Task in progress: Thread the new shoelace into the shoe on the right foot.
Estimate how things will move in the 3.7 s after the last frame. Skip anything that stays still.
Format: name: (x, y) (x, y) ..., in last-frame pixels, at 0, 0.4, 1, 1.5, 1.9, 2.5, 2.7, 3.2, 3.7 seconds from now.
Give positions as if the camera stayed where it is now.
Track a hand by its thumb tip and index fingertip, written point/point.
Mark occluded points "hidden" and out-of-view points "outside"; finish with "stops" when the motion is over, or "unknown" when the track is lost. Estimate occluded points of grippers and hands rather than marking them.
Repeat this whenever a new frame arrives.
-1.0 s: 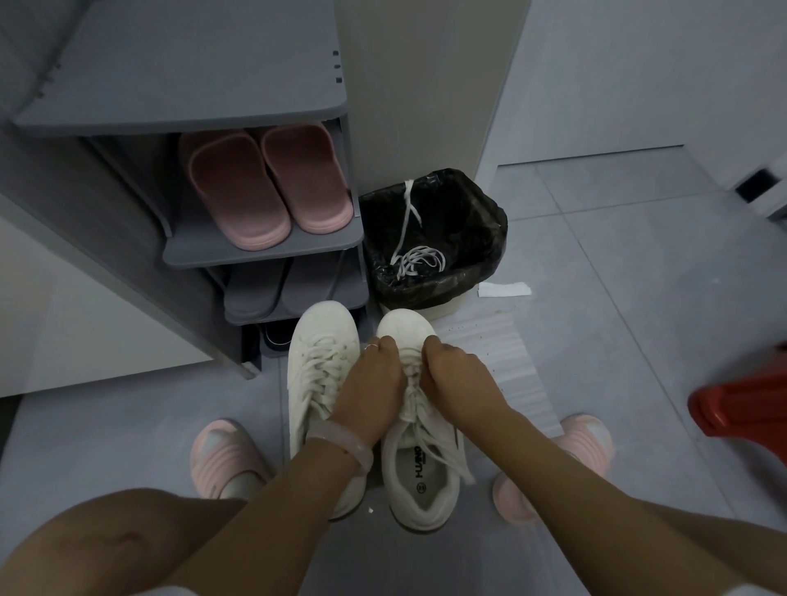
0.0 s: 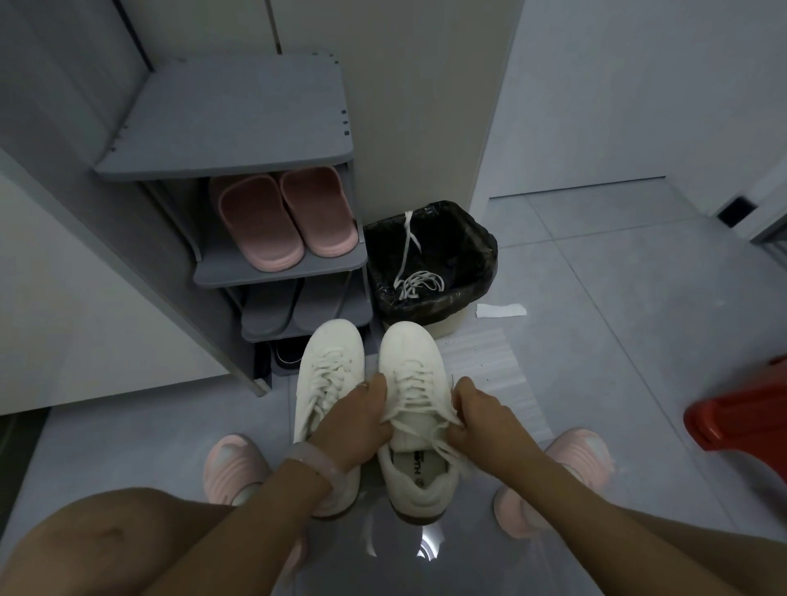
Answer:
white sneaker: (328, 403) (328, 403) (328, 403) (328, 403) (328, 403) (348, 415) (349, 419) (232, 168) (175, 77)
white sneaker: (416, 420) (414, 422) (408, 426) (408, 426) (408, 426) (409, 417) (410, 421) (342, 122) (248, 42)
left hand: (390, 414)/(387, 396) (408, 413)/(393, 390) (310, 383)/(310, 386) (336, 454)/(321, 463) (278, 399)/(293, 410) (335, 403)/(328, 384) (345, 423)/(332, 392) (158, 112)/(165, 71) (132, 2)/(161, 34)
right hand: (444, 421)/(457, 408) (424, 456)/(443, 411) (399, 345)/(382, 343) (412, 469)/(409, 461) (465, 400)/(444, 395) (438, 396)/(435, 388) (419, 421)/(432, 394) (418, 121)/(396, 88) outside/(274, 29)

